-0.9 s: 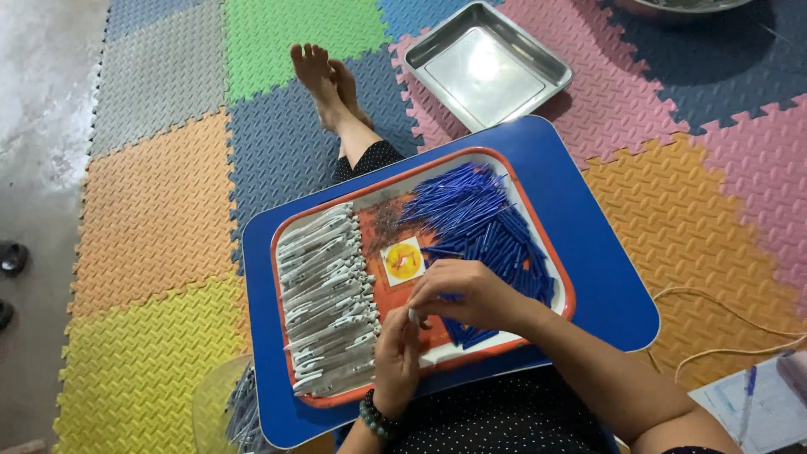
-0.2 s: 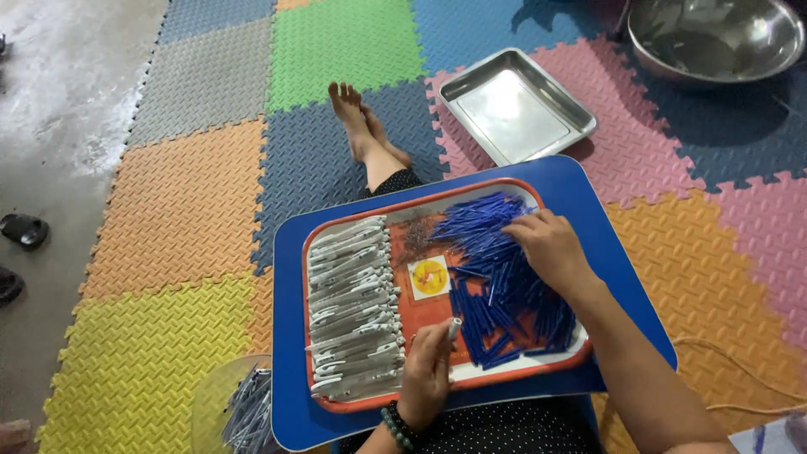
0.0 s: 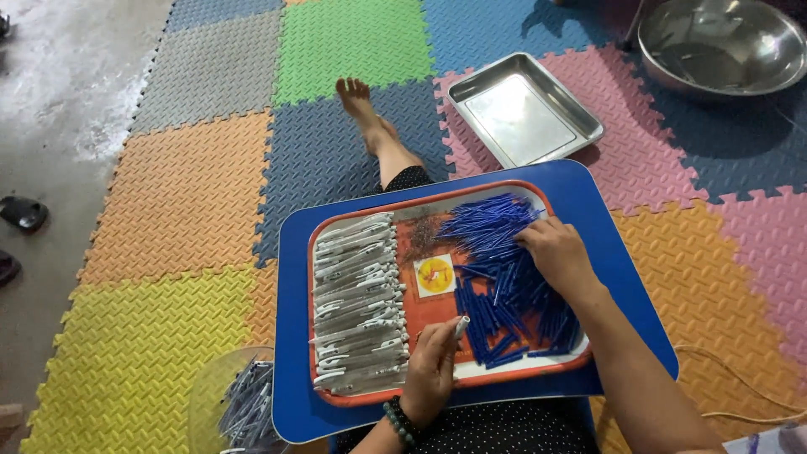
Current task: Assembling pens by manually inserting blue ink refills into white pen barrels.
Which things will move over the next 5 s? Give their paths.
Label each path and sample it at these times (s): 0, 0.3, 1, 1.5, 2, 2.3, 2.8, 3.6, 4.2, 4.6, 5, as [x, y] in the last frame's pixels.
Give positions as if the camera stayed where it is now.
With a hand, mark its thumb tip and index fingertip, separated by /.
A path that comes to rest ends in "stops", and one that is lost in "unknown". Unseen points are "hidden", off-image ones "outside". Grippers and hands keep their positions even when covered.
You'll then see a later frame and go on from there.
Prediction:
white pen barrel: [458, 332] [449, 328] [446, 322] [456, 330] [449, 333] [446, 321] [446, 316] [451, 317] [441, 326] [439, 329] [438, 338]
left hand: [456, 341]/[459, 317] [452, 339]/[452, 313] [448, 336]/[450, 306] [456, 342]/[457, 316] [454, 342]/[453, 322] [451, 339]/[446, 312] [447, 336]/[445, 308] [445, 330]/[448, 313] [438, 327]/[443, 315] [439, 328]/[442, 315] [433, 345]/[443, 331]
right hand: [522, 241]/[519, 234] [522, 240]/[521, 236] [529, 282]/[523, 275] [491, 279]/[494, 261] [478, 277]/[481, 267] [466, 281]/[462, 254] [465, 286]/[460, 257] [480, 265]/[474, 262] [463, 281]/[458, 281] [458, 282]/[453, 282] [459, 296]/[455, 295]

